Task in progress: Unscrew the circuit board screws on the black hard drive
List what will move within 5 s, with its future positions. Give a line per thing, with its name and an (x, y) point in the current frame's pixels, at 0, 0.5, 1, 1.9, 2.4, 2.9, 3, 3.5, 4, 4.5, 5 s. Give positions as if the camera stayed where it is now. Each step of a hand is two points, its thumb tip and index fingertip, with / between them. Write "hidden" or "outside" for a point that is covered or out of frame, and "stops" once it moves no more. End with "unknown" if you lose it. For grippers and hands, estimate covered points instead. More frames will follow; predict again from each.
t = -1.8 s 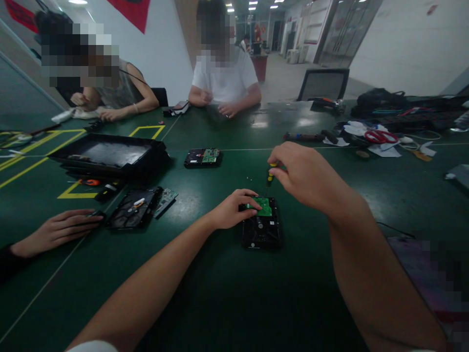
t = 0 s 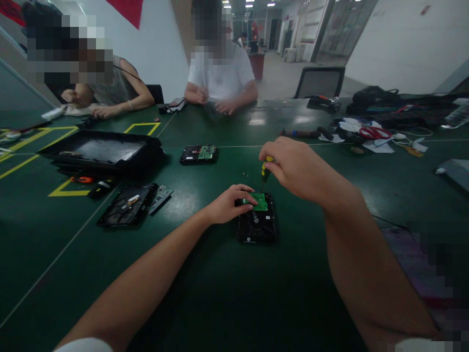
right hand: (269, 164)/(261, 163) (266, 165)/(265, 164) (272, 164)/(265, 165) (266, 164)/(264, 164) (268, 163)/(263, 164) (265, 166)/(265, 166) (265, 165)/(267, 166) (265, 165)/(259, 169) (257, 170)/(275, 171) (267, 168)/(261, 173) (263, 170)/(268, 170)

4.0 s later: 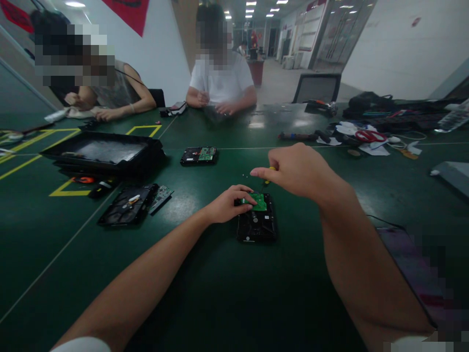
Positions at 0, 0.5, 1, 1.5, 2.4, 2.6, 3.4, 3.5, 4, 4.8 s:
right hand: (255, 170)/(273, 171) (265, 168)/(260, 173) (260, 170)/(266, 170) (262, 169)/(258, 171) (257, 171)/(260, 174) (261, 168)/(257, 172) (259, 167)/(256, 168) (262, 166)/(253, 165) (262, 168)/(262, 170) (261, 167)/(262, 170)

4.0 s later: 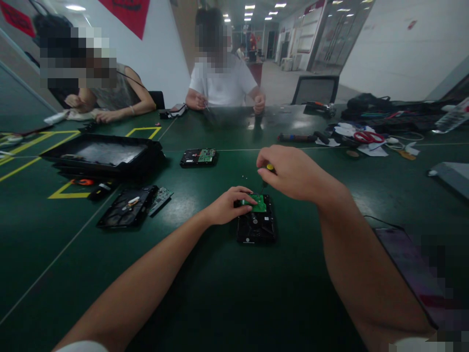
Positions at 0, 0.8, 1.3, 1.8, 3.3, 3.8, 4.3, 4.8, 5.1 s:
right hand: (263, 170)/(262, 171) (262, 168)/(263, 171) (260, 167)/(253, 173) (259, 166)/(260, 174) (259, 168)/(260, 172) (260, 164)/(252, 169) (259, 170)/(265, 170) (263, 163)/(267, 170) (260, 166)/(268, 173)

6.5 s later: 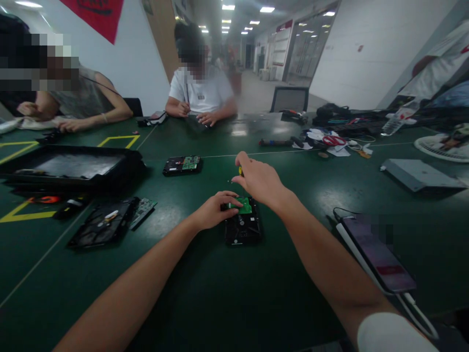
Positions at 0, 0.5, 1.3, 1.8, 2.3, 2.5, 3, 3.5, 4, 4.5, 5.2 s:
yellow and black screwdriver: (242, 176) (249, 179) (262, 185) stops
left hand: (236, 211)/(242, 206) (235, 211)/(242, 207) (243, 216)/(248, 212) (244, 217)/(250, 212) (243, 220)/(249, 212) (243, 219)/(250, 212) (244, 216)/(250, 208) stops
right hand: (236, 177)/(238, 164) (246, 183)/(249, 159) (258, 190)/(268, 166) (259, 192)/(270, 168) (260, 193)/(270, 169) (259, 193)/(269, 170) (261, 192)/(272, 168) (262, 191)/(273, 168) (260, 193)/(271, 171) stops

